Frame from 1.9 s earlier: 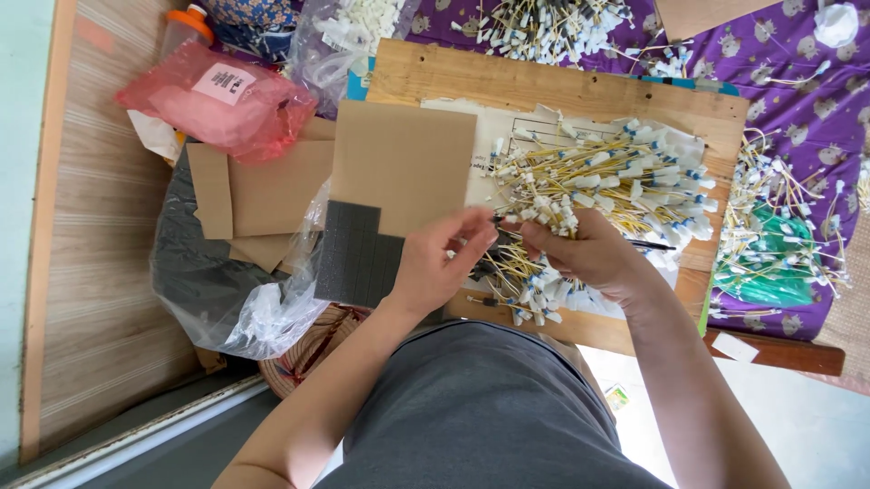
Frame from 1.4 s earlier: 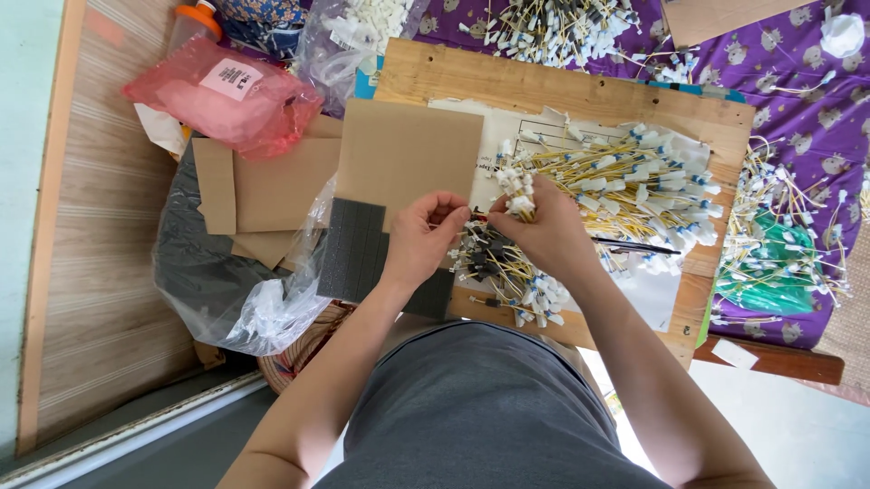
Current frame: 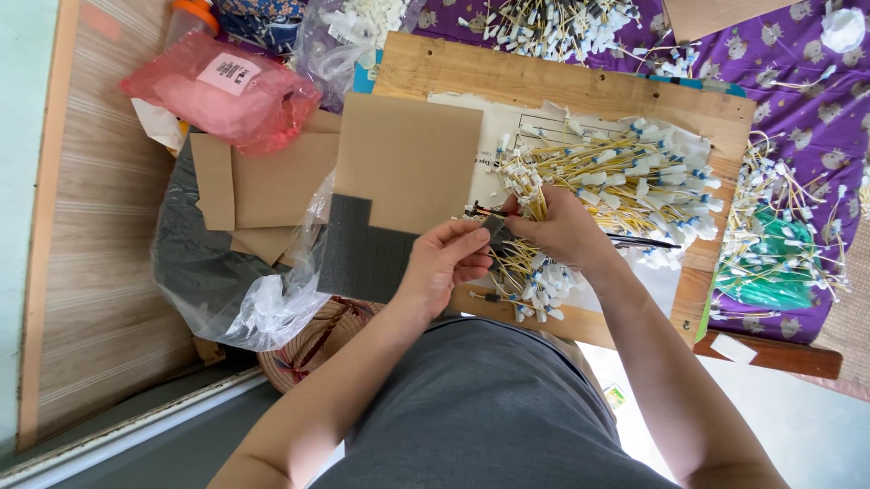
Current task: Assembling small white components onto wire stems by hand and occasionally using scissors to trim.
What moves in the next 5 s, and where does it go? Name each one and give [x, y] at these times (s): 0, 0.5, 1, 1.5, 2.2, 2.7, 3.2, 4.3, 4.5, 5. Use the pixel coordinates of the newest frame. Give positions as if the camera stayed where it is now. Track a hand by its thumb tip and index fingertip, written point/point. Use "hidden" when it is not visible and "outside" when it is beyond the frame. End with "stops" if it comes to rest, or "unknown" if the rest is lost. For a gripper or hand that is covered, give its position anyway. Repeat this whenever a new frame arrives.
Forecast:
bundle of yellow wires with white connectors: [527, 190] [526, 191] [552, 195] [567, 206] [556, 204] [609, 250] [565, 208] [526, 195] stops
yellow wire with white connectors: [487, 213] [488, 217] [495, 221] [491, 213] [484, 232] [520, 230] hidden hidden hidden hidden
yellow wire with white connectors: hidden hidden hidden hidden hidden hidden [507, 216] [488, 210] stops
left hand: [483, 237]/[476, 227] [494, 225]/[485, 232] [475, 210]/[505, 225] [508, 236]/[497, 200] [502, 249]/[491, 186] [483, 221]/[480, 209] [504, 231]/[500, 203] [357, 232]/[366, 202] [361, 231]/[367, 208] [420, 229]/[401, 215]
right hand: [508, 224]/[506, 212] [511, 227]/[508, 212] [510, 218]/[517, 217] [513, 223]/[519, 220] [510, 230]/[515, 233] [570, 231]/[555, 237] [518, 230]/[517, 219] [506, 223]/[512, 212] [510, 229]/[509, 217] [510, 225]/[505, 210]

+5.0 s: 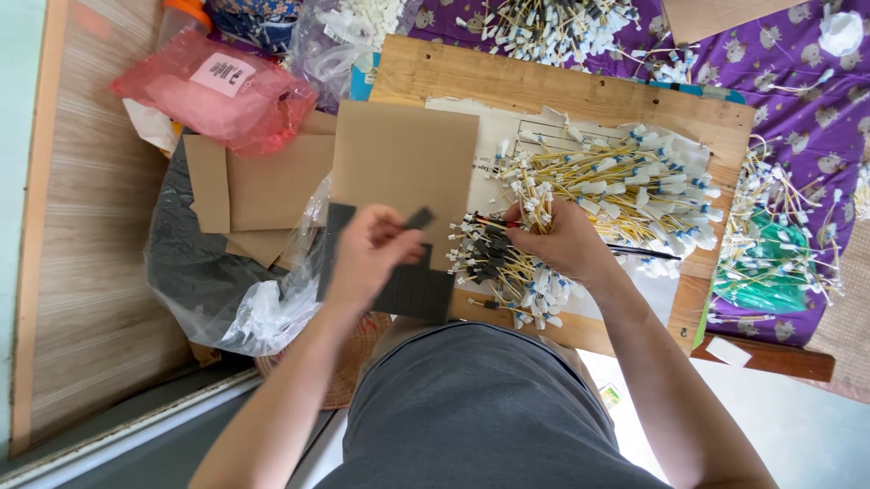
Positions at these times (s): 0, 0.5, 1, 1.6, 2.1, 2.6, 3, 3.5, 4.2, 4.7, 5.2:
bundle of yellow wires with white connectors: [533, 204] [538, 206] [537, 206] [564, 207] [571, 216] [565, 213] [558, 220] [615, 242] [490, 202] [526, 203] [524, 199]
small gray foam strip: [419, 220] [497, 236] [499, 236] [507, 211] [506, 232] [506, 227] hidden hidden hidden hidden hidden
yellow wire with white connectors: [492, 223] [490, 222] [491, 225] [499, 223] [494, 228] [497, 238] [485, 247] [524, 243] hidden hidden hidden
left hand: [420, 238]/[401, 223] [489, 244]/[483, 242] [494, 230]/[488, 239] [470, 201]/[509, 222] [515, 245]/[508, 212] [491, 228]/[493, 179] [509, 251]/[511, 212] [502, 253]/[510, 245] [352, 236]/[361, 211] [350, 237]/[334, 227] [479, 257]/[471, 238]
right hand: [511, 235]/[507, 220] [511, 233]/[508, 218] [512, 236]/[508, 220] [512, 229]/[521, 233] [515, 232]/[520, 230] [515, 235]/[523, 233] [517, 241]/[520, 246] [579, 245]/[569, 239] [490, 231]/[501, 221] [502, 238]/[500, 224] [504, 236]/[500, 224]

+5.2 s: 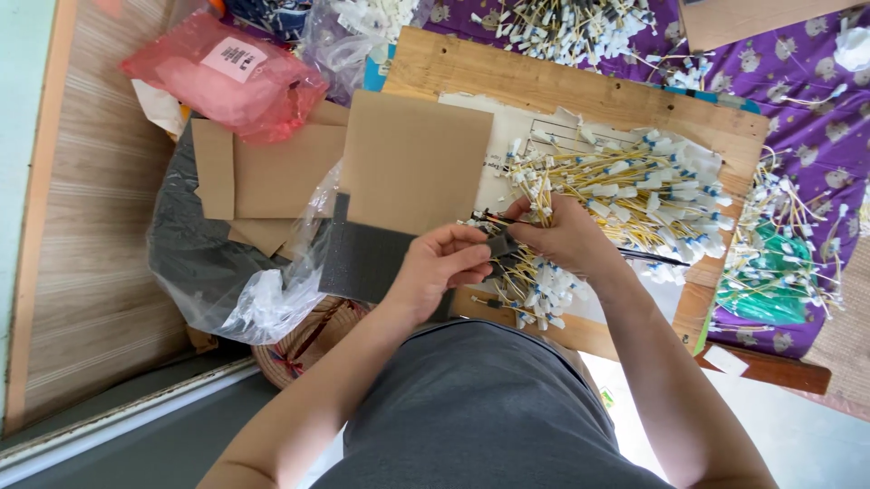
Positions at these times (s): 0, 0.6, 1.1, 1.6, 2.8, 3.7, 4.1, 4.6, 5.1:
bundle of yellow wires with white connectors: [536, 196] [544, 199] [562, 195] [579, 207] [575, 262] [555, 209] [541, 198] [527, 193] [546, 197]
small gray foam strip: [499, 244] [506, 236] [508, 232] [517, 238] hidden hidden hidden hidden hidden
yellow wire with white connectors: [498, 220] [498, 223] [499, 224] [516, 242] [521, 233] hidden hidden hidden hidden
left hand: [487, 252]/[480, 233] [501, 232]/[493, 236] [499, 232]/[506, 252] [497, 223]/[521, 220] [500, 227]/[493, 197] [493, 210]/[493, 208] [448, 202]/[451, 198] [340, 208]/[347, 179] [649, 325]/[676, 321]
right hand: [513, 231]/[510, 219] [523, 236]/[513, 216] [522, 225]/[527, 215] [536, 241]/[538, 236] [538, 241]/[522, 254] [519, 226]/[513, 217] [514, 223]/[521, 218] [506, 216]/[525, 219] [524, 220]/[540, 226]

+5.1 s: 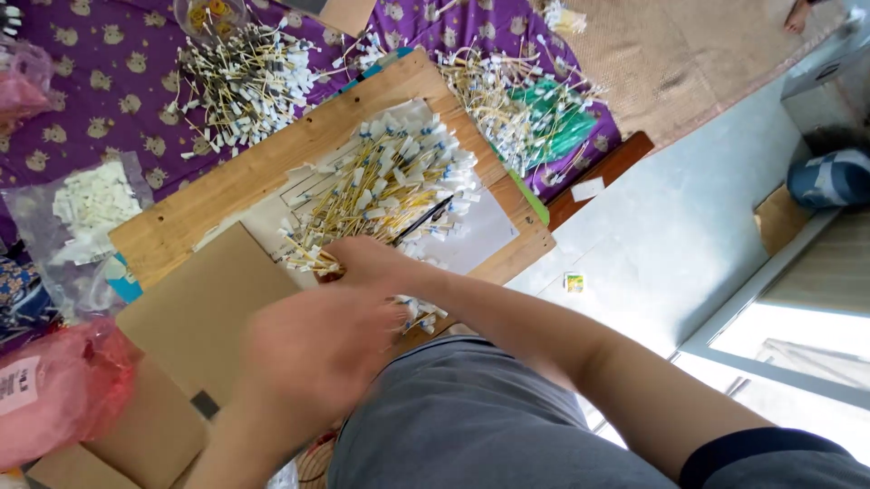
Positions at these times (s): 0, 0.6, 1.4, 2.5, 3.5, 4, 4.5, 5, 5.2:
small gray foam strip: [205, 405] hidden hidden [250, 360] [324, 304] [331, 300] [319, 307] [305, 306] [316, 319]
left hand: [378, 327]/[389, 305] [262, 326]/[247, 287] [237, 421]/[222, 391] [256, 374]/[243, 363] [331, 310]/[326, 302] [326, 297]/[327, 303] [313, 312]/[332, 323] [258, 313]/[309, 296] [317, 319]/[314, 297]
right hand: [321, 290]/[339, 279] [327, 297]/[337, 286] [322, 297]/[334, 291] [328, 295]/[322, 287] [329, 295]/[321, 287] [330, 294]/[322, 288] [314, 297]/[326, 291] [315, 313]/[310, 305] [309, 308]/[309, 300]

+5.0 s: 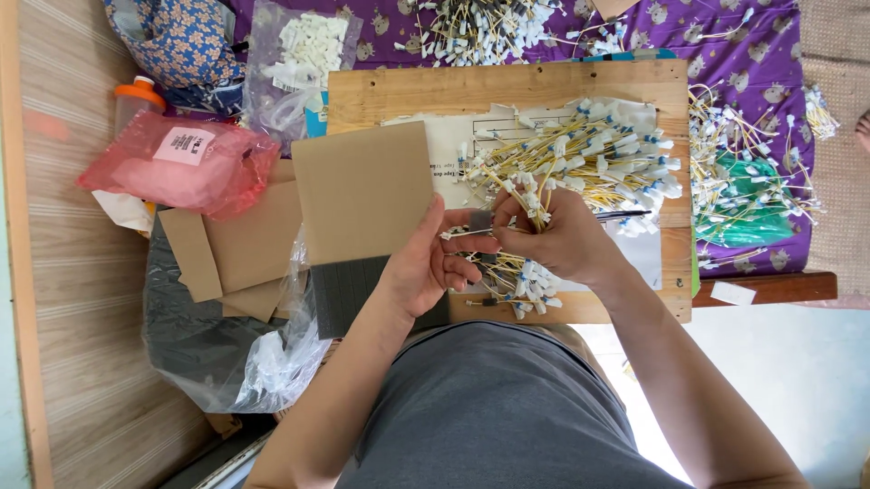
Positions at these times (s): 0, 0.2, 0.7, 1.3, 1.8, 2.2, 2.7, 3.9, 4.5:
bundle of yellow wires with white connectors: [533, 204] [539, 201] [548, 212] [539, 225] [553, 259] [651, 241] [641, 238] [509, 205] [500, 209]
small gray foam strip: [480, 221] [482, 238] [483, 222] [486, 242] hidden hidden hidden hidden hidden
yellow wire with white connectors: [473, 232] [475, 234] [472, 228] [475, 248] [509, 263] [530, 249] [520, 243] hidden hidden
left hand: [437, 201]/[478, 216] [479, 239]/[484, 219] [449, 202]/[476, 191] [493, 256]/[487, 197] [487, 247]/[485, 233] [514, 246]/[509, 240] [504, 242]/[497, 239] [443, 214]/[443, 207] [407, 282]/[413, 258]
right hand: [491, 233]/[493, 223] [489, 225]/[493, 219] [504, 234]/[505, 232] [500, 249]/[508, 251] [510, 240]/[494, 251] [628, 207]/[610, 223] [614, 210]/[592, 212] [478, 225]/[480, 212] [495, 226]/[502, 234]

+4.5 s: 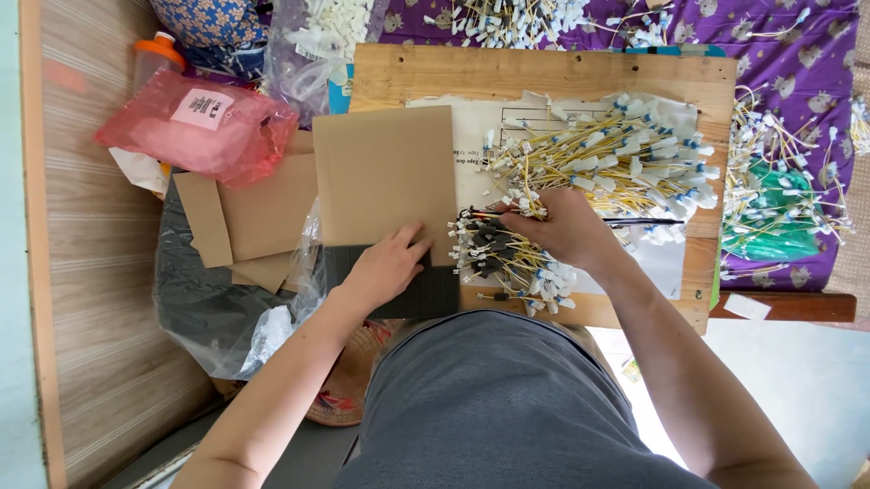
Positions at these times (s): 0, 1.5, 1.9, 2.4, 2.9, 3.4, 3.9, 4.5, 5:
bundle of yellow wires with white connectors: [523, 202] [526, 205] [522, 198] [543, 183] [560, 175] [596, 180] [584, 193] [600, 200] [593, 193]
small gray foam strip: hidden [498, 229] [496, 226] [505, 216] [512, 208] [519, 198] [511, 194] [523, 214] [514, 195]
yellow wire with white connectors: [485, 213] [488, 213] [488, 215] [496, 211] [504, 198] [516, 198] [506, 206] [514, 213] [500, 197]
left hand: [419, 267]/[427, 243] [494, 217]/[483, 236] [490, 217]/[490, 253] outside outside [490, 181]/[518, 219] [476, 171]/[509, 189] [529, 230]/[530, 194] [505, 193]/[517, 175]
right hand: [516, 219]/[522, 228] [504, 222]/[512, 237] [504, 217]/[518, 210] [523, 204]/[546, 217] [535, 193]/[568, 212] [554, 200]/[563, 217] [554, 216]/[557, 224] [539, 214]/[545, 204] [532, 214]/[539, 198]

